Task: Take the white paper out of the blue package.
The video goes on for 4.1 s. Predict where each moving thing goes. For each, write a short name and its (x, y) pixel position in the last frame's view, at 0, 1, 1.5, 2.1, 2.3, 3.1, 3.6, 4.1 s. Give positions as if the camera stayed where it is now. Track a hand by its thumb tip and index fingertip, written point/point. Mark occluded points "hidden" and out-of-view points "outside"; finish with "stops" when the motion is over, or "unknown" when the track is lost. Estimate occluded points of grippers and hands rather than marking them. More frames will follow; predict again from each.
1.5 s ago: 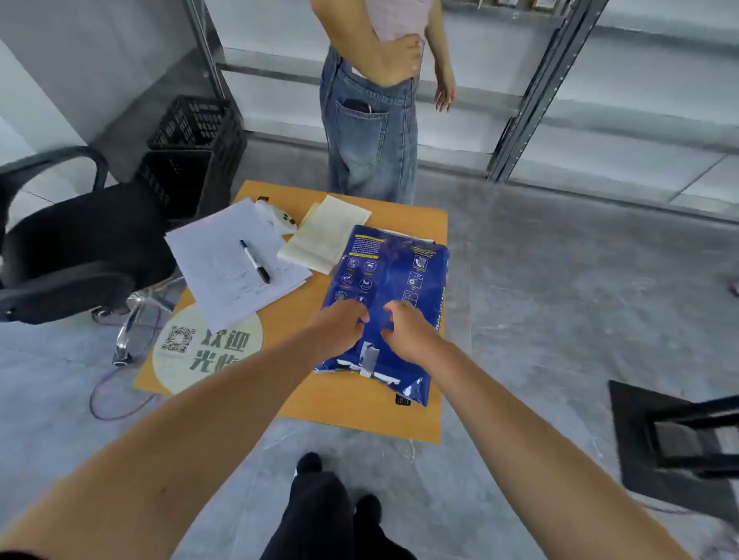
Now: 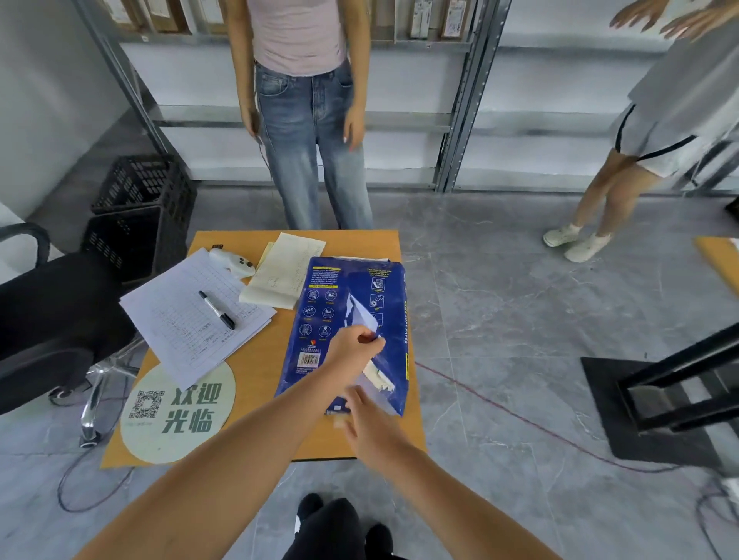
blue paper package: (346, 327) (347, 323) (348, 315) stops
stack of white paper: hidden (352, 362) (352, 362) (343, 355) (344, 354) (342, 368) (344, 377) (341, 392)
left hand: (380, 339)/(376, 343) (328, 406)/(330, 385) (286, 385)/(291, 385) (290, 384)/(290, 389) (290, 376)/(292, 385) (289, 401)/(291, 403) (298, 398)/(303, 386) (307, 384)/(310, 387)
right hand: (348, 416)/(343, 394) (403, 408)/(402, 399) (399, 399)/(390, 396) (400, 386)/(391, 392) (402, 394)/(389, 386) (398, 405)/(400, 419) (395, 394)/(385, 398) (384, 402)/(379, 408)

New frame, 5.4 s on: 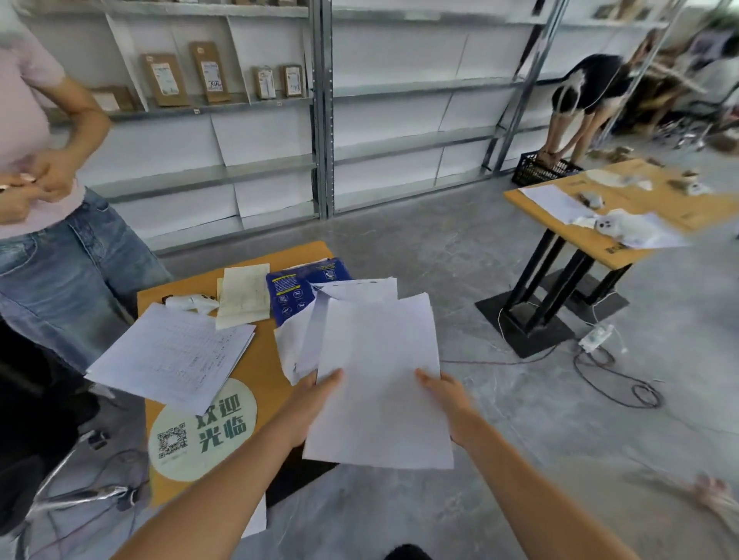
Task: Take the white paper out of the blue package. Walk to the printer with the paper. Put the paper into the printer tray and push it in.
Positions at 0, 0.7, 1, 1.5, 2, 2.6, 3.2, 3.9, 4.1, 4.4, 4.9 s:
stack of white paper: (380, 379) (523, 316) (538, 328) (576, 525) hidden hidden hidden hidden hidden hidden hidden
left hand: (346, 369)/(340, 365) (485, 297)/(480, 293) (501, 302)/(499, 295) (537, 465)/(550, 459) unknown
right hand: (416, 374)/(413, 376) (584, 317)/(581, 305) (602, 345)/(600, 329) outside unknown

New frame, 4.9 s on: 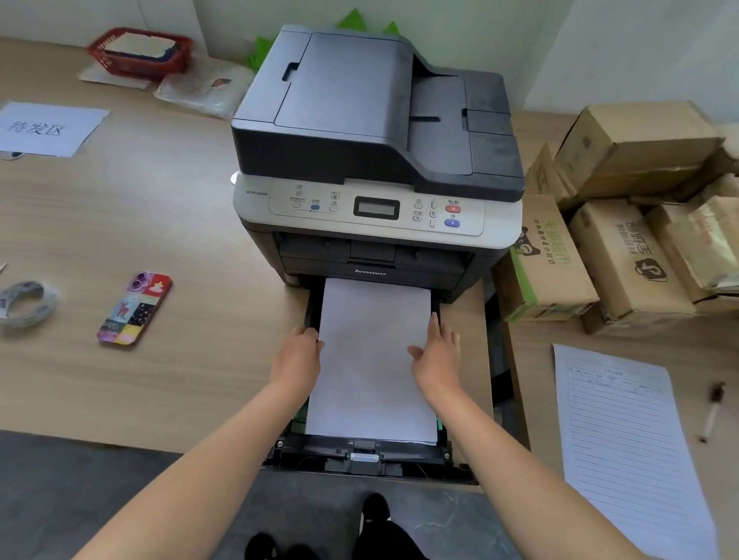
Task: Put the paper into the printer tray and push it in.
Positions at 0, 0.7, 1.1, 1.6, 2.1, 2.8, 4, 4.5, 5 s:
stack of white paper: (374, 359) (370, 357) (371, 358) (371, 358) (371, 358) (371, 358) (371, 323) (372, 289) hidden
black printer paper tray: (373, 381) (373, 381) (373, 381) (373, 381) (373, 381) (373, 381) (368, 346) (370, 303) (369, 295)
left hand: (315, 342)/(312, 348) (341, 431)/(347, 344) (308, 405)/(320, 345) (289, 408)/(294, 398) (297, 402)/(298, 380) (346, 428)/(316, 372) (329, 409)/(331, 410) (332, 335)/(338, 310) (337, 313)/(339, 298)
right hand: (416, 346)/(438, 312) (403, 370)/(425, 332) (434, 387)/(427, 362) (442, 411)/(442, 392) (443, 415)/(434, 413) (436, 414)/(442, 381) (419, 404)/(410, 400) (428, 331)/(428, 324) (436, 313)/(427, 309)

